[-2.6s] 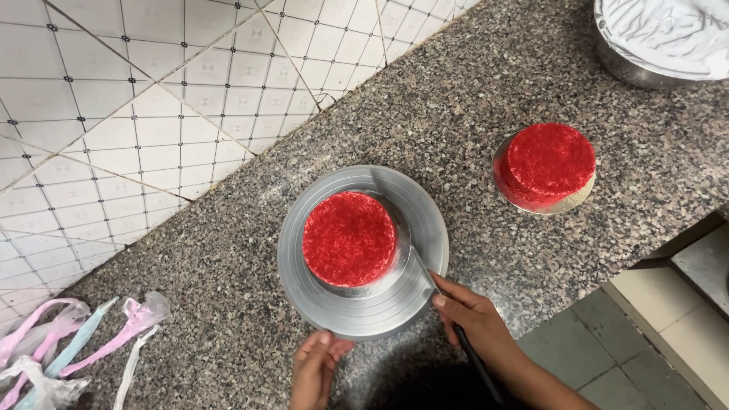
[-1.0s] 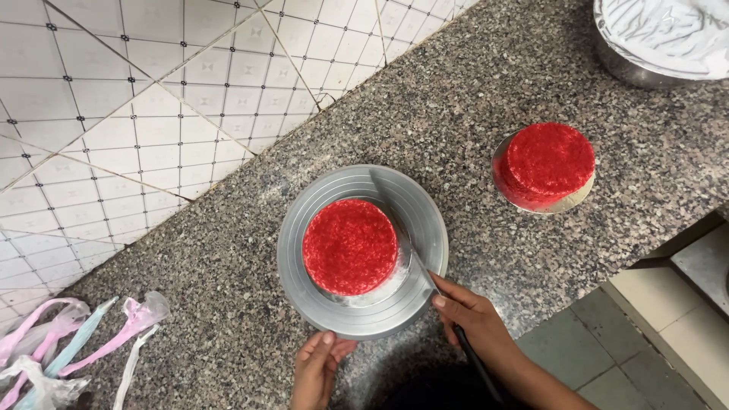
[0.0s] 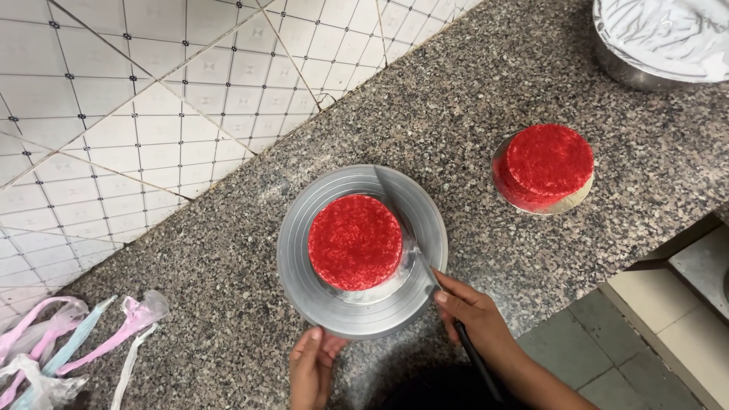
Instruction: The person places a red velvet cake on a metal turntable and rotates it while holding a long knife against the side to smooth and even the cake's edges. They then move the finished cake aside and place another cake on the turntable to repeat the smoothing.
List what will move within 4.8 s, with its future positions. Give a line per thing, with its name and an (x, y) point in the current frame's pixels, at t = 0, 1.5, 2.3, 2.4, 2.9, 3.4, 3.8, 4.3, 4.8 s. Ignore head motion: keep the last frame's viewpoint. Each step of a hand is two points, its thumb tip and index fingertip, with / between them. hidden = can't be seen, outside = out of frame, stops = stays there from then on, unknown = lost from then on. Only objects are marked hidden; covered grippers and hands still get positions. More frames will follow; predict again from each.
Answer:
round metal turntable: (363, 251) (366, 250) (374, 247) (380, 256) (389, 273) (394, 275) (396, 278) stops
round red velvet cake on a board: (355, 243) (353, 235) (367, 234) (374, 243) (390, 265) (397, 271) (399, 276) stops
long palette knife with black handle: (434, 278) (432, 276) (510, 271) (509, 264) (408, 305) (404, 311) (405, 314) (408, 316) (414, 318)
left hand: (321, 332)/(334, 329) (326, 333)/(341, 327) (350, 325)/(350, 317) (362, 335)/(361, 322) (329, 330)/(336, 323) (344, 343)/(353, 329) (339, 349)/(350, 344) (343, 353)/(352, 345) (345, 354)/(356, 347)
right hand: (440, 295)/(430, 272) (439, 293)/(429, 271) (503, 298)/(500, 266) (508, 311)/(505, 271) (432, 365)/(425, 322) (426, 369)/(416, 325) (428, 374)/(418, 330) (430, 377)/(420, 333) (437, 379)/(428, 332)

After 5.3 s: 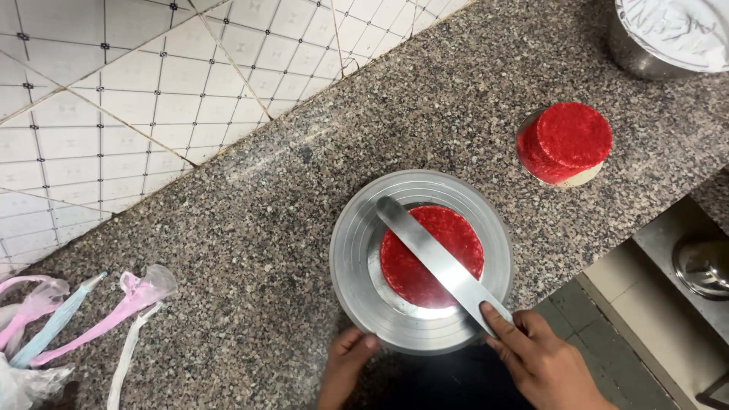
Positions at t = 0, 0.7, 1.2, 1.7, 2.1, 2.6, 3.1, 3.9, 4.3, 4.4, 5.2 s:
round red velvet cake on a board: (432, 256) (432, 253) (428, 249) (425, 249) (423, 249) (421, 253) (421, 254) (424, 259) (426, 258) (426, 257) (417, 254)
long palette knife with black handle: (466, 288) (467, 291) (469, 286) (466, 288) (467, 287) (467, 287) (468, 289) (468, 290) (472, 289) (473, 289) (535, 312)
left hand: (371, 340)/(380, 332) (372, 338)/(383, 333) (369, 336)/(378, 333) (370, 337)/(380, 334) (369, 336)/(380, 332) (369, 336)/(380, 331) (368, 336)/(378, 329) (360, 332)/(370, 324) (368, 339)/(377, 332) (364, 338)/(374, 332) (339, 322)/(349, 316)
right hand: (491, 348)/(483, 303) (494, 349)/(485, 305) (488, 345)/(486, 301) (492, 348)/(483, 300) (493, 346)/(485, 302) (492, 347)/(485, 304) (494, 347)/(487, 305) (490, 349)/(487, 306) (492, 348)/(489, 306) (497, 348)/(491, 303) (534, 327)/(532, 289)

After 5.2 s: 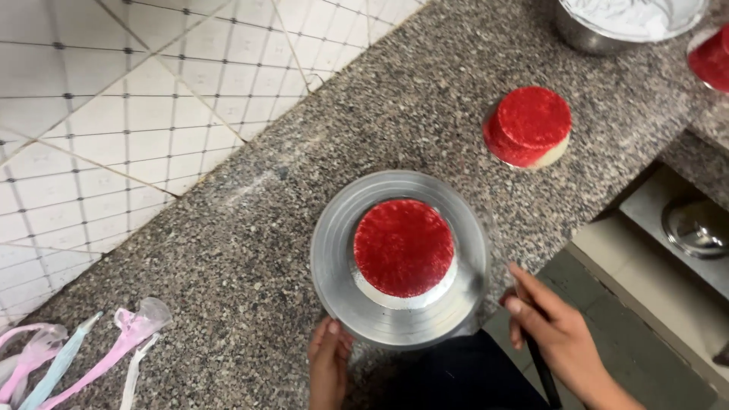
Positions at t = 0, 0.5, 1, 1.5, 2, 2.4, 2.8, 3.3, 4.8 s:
round metal turntable: (400, 259) (393, 261) (387, 266) (386, 268) (388, 270) (389, 270) (389, 271) (390, 269) (392, 264)
round red velvet cake on a board: (403, 248) (389, 251) (379, 256) (379, 258) (380, 261) (378, 262) (378, 263) (379, 264) (389, 260)
long palette knife with black handle: (516, 290) (503, 281) (477, 289) (465, 292) stops
left hand: (334, 324)/(344, 317) (318, 318)/(326, 317) (308, 320)/(319, 327) (320, 331)/(329, 334) (334, 342)/(342, 343) (331, 342)/(340, 343) (337, 343)/(348, 339) (342, 342)/(352, 340) (338, 337)/(348, 333)
right hand: (515, 305)/(512, 268) (508, 298)/(507, 274) (487, 314)/(476, 285) (475, 316)/(465, 290) stops

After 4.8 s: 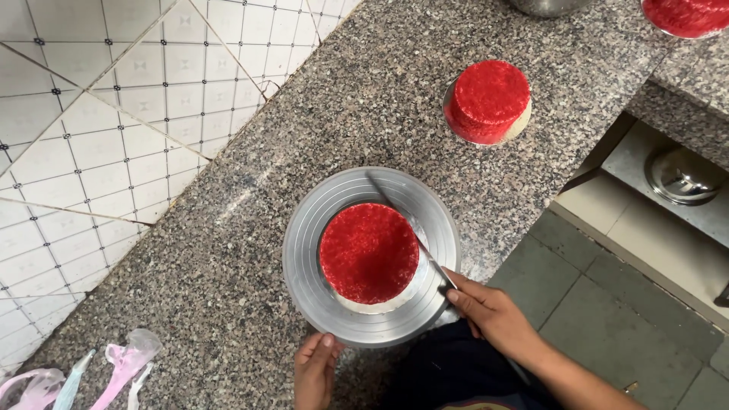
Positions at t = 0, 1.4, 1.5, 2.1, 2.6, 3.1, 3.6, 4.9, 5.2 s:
round red velvet cake on a board: (368, 253) (367, 243) (367, 244) (364, 244) (363, 246) (355, 245) (360, 244) hidden hidden
long palette knife with black handle: (441, 272) (445, 265) (441, 269) (444, 265) (439, 265) (432, 208) (419, 210) (458, 233) (526, 275)
left hand: (325, 336)/(336, 330) (333, 339)/(343, 332) (331, 338)/(342, 330) (336, 339)/(348, 334) (335, 339)/(346, 337) (318, 308)/(308, 282) (328, 302)/(312, 281) unknown
right hand: (452, 296)/(442, 271) (454, 287)/(443, 262) (452, 291)/(441, 267) (454, 288)/(444, 264) (450, 290)/(437, 268) (446, 254)/(432, 205) (434, 250)/(416, 206) (475, 262)/(469, 241) (537, 296)/(527, 283)

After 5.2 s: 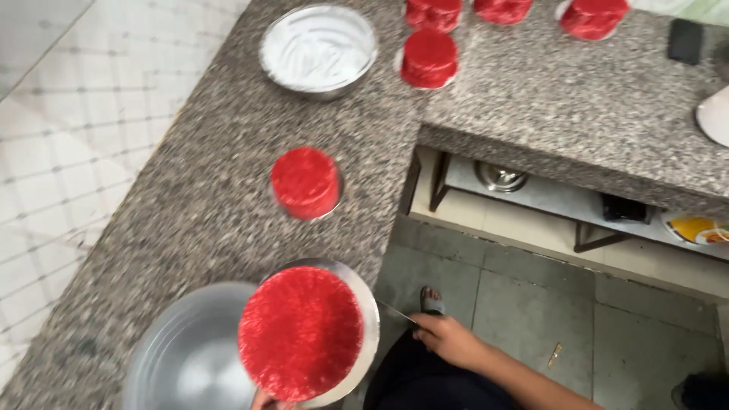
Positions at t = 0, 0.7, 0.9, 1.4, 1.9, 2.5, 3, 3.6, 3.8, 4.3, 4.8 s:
round metal turntable: (211, 364) (211, 364) (211, 364) (211, 364) (211, 364) (251, 352) (252, 372) (243, 379) (242, 371) (248, 343) (256, 339)
round red velvet cake on a board: hidden (548, 79) (554, 55) (537, 88) stops
long palette knife with black handle: (404, 318) (523, 255) (515, 259) (511, 239) (482, 217) (324, 342) (306, 340) (285, 262) (311, 259) (407, 246) (430, 217)
right hand: (419, 333)/(409, 325) (557, 285)/(554, 278) (550, 288)/(545, 278) (541, 262)/(536, 256) (500, 232)/(488, 215) (363, 336)/(331, 327) (341, 331)/(310, 323) (287, 271)/(272, 259) (312, 261)/(305, 257) (424, 242)/(420, 246) (443, 217)/(449, 231)

